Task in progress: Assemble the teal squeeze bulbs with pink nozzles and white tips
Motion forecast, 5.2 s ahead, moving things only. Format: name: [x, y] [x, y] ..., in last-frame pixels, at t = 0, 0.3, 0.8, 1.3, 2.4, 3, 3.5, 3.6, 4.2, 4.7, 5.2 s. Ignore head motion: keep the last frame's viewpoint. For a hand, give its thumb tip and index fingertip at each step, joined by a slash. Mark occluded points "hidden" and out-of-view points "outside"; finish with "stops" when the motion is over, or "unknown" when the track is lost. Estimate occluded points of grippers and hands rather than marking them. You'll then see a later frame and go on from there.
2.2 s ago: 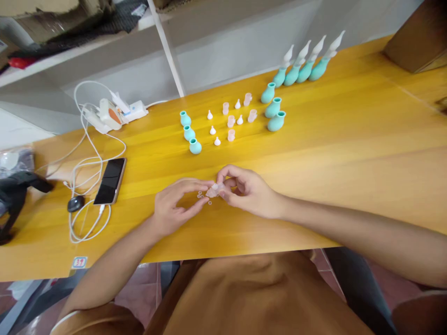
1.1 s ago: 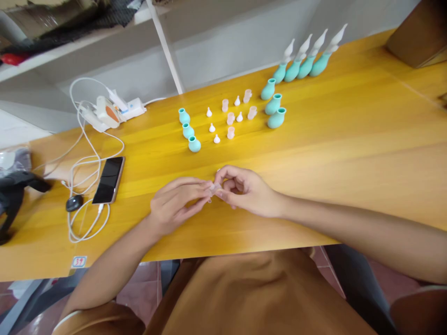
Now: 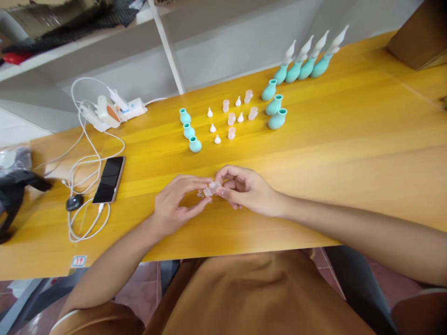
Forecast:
translucent pink nozzle: [210, 190] [208, 191] [201, 187] [198, 184] [199, 184] [207, 192] [207, 195] stops
white pointed tip: hidden hidden [222, 173] [222, 173] [223, 176] [222, 191] [218, 196] stops
left hand: [209, 198]/[209, 187] [213, 201]/[209, 181] [205, 189]/[204, 176] [200, 187]/[201, 175] [202, 187]/[203, 177] [212, 199]/[207, 182] [214, 200]/[205, 183] [214, 199]/[205, 183] [215, 200]/[205, 184] [216, 203]/[205, 185] [215, 201]/[199, 180]
right hand: [213, 197]/[219, 187] [213, 197]/[216, 189] [261, 115]/[254, 129] [271, 116]/[274, 101] [219, 185]/[221, 176] [219, 206]/[223, 191] [218, 199]/[227, 198] [220, 195]/[229, 199] [217, 203]/[222, 197] [216, 206]/[224, 201] [213, 207]/[220, 197]

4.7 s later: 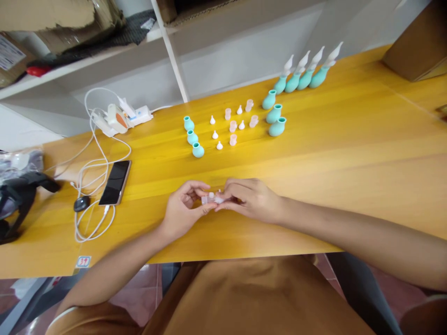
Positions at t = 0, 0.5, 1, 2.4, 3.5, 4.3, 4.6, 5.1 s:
translucent pink nozzle: [209, 198] [206, 198] [195, 188] [216, 194] [215, 199] [215, 200] [215, 198] [326, 30]
white pointed tip: [219, 199] [219, 200] [207, 194] [205, 200] hidden [205, 205] [205, 201] [329, 13]
teal squeeze bulb: [277, 128] [277, 128] [280, 125] [231, 187] [227, 194] [229, 195] [228, 193] [319, 61]
left hand: [218, 206]/[207, 189] [217, 204]/[202, 184] [207, 192]/[195, 174] [210, 201]/[208, 196] [215, 202]/[208, 202] [217, 206]/[211, 205] [214, 201]/[211, 198] [195, 181]/[203, 183]
right hand: [218, 209]/[225, 205] [214, 211]/[222, 201] [267, 114]/[276, 107] [226, 190]/[224, 184] [227, 183]/[231, 188] [223, 190]/[229, 188] [224, 192]/[227, 187] [281, 71]/[290, 87]

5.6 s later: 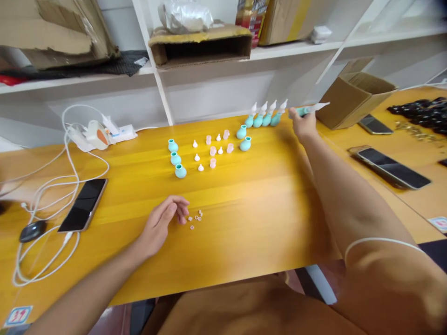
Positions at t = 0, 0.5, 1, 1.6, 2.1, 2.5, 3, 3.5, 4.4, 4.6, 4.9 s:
white pointed tip: [200, 167] [200, 167] [200, 167] [200, 167] [200, 167] [206, 181] [213, 199] [210, 194] [202, 217] stops
left hand: [175, 203]/[187, 206] [176, 200]/[189, 205] [176, 201]/[189, 207] [180, 204]/[191, 210] [185, 209]/[188, 212] [196, 213]/[201, 213] [198, 220]/[198, 217] [193, 217]/[193, 218] [193, 223]/[190, 229] [194, 222]/[191, 228] [195, 223]/[193, 224]

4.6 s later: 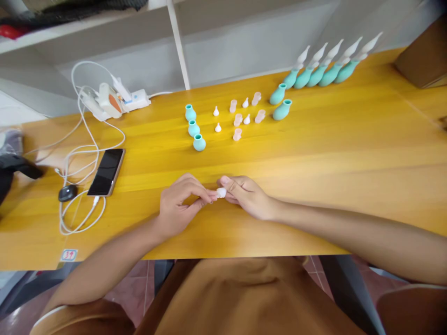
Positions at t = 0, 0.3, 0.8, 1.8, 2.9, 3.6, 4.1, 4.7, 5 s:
white pointed tip: [221, 193] [221, 192] [221, 195] [225, 186] [244, 156] stops
translucent pink nozzle: [237, 135] [237, 135] [237, 135] [237, 135] [237, 135] [242, 135] [222, 178] [217, 194] [218, 195]
left hand: [214, 196]/[211, 202] [214, 198]/[213, 199] [217, 199]/[214, 198] [213, 196]/[210, 191] [215, 193]/[227, 189] [220, 189]/[221, 187] [206, 190]/[205, 188] [213, 194]/[208, 193] [216, 198]/[213, 192]
right hand: [222, 177]/[233, 198] [221, 177]/[232, 199] [221, 180]/[232, 201] [225, 169]/[237, 191] [247, 141]/[228, 130] [244, 136]/[234, 133] [225, 178]/[222, 171] [218, 198]/[217, 189] [218, 199]/[218, 191]

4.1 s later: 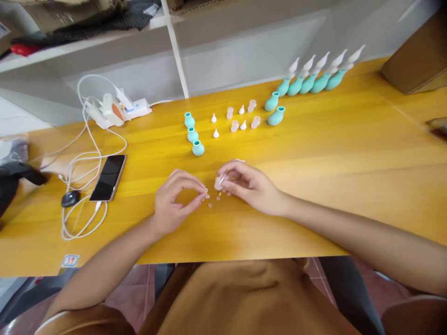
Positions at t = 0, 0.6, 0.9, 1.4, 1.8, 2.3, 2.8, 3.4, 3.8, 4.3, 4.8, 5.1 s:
white pointed tip: [240, 162] [240, 162] [240, 162] [240, 162] [240, 162] [240, 162] [240, 162] [239, 162] [232, 166] [224, 188] [225, 189] [225, 192]
translucent pink nozzle: [220, 182] [217, 197] [218, 198] [219, 191] [216, 192] [216, 192] [216, 192] [209, 189] [208, 189] [211, 191] stops
left hand: [205, 194]/[204, 192] [212, 198]/[207, 196] [215, 202]/[212, 196] [213, 200]/[216, 187] [215, 200]/[217, 186] [215, 200]/[216, 187] [213, 199]/[215, 189] [206, 195]/[205, 184] [206, 195]/[205, 182] [210, 199]/[207, 185] [213, 202]/[205, 185] [215, 203]/[205, 189]
right hand: [223, 182]/[220, 175] [216, 201]/[215, 193] [217, 202]/[216, 195] [219, 192]/[219, 187] [218, 193]/[218, 187] [219, 194]/[218, 188] [218, 195]/[218, 188] [239, 165]/[235, 161] [233, 172]/[232, 169] [226, 194]/[221, 188] [229, 195]/[227, 192] [228, 197]/[226, 194]

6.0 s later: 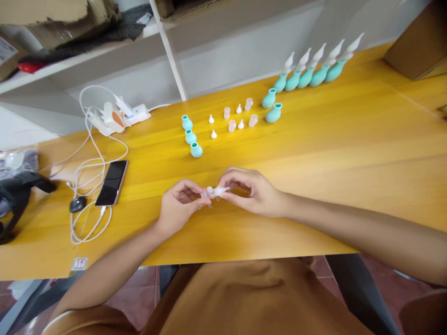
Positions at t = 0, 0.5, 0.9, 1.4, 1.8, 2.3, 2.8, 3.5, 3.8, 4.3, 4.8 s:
white pointed tip: [221, 191] [217, 183] [220, 194] [230, 181] [231, 174] [228, 176] [229, 174] [222, 182] [222, 189] [228, 199] hidden
translucent pink nozzle: [208, 193] [204, 187] [210, 199] [220, 187] [222, 179] [219, 181] [219, 179] [212, 184] [213, 189] [218, 198] [221, 207]
teal squeeze bulb: [196, 151] [196, 151] [196, 151] [196, 151] [196, 151] [196, 151] [192, 164] [192, 193] [192, 194] [198, 201] [203, 208]
left hand: [212, 201]/[199, 193] [207, 197]/[197, 184] [211, 205]/[209, 197] [208, 201]/[209, 194] [192, 184]/[199, 177] [195, 169]/[197, 149] [197, 170]/[195, 163] [207, 192]/[203, 182] [208, 193]/[205, 186] [214, 202]/[213, 195] [219, 211]/[217, 201]
right hand: [222, 196]/[221, 192] [234, 169]/[232, 178] [219, 187]/[226, 201] [227, 168]/[241, 184] [229, 161]/[241, 177] [225, 163]/[240, 178] [224, 163]/[238, 177] [222, 171]/[237, 188] [222, 183]/[234, 197] [217, 205]/[226, 197] [218, 205]/[225, 202]

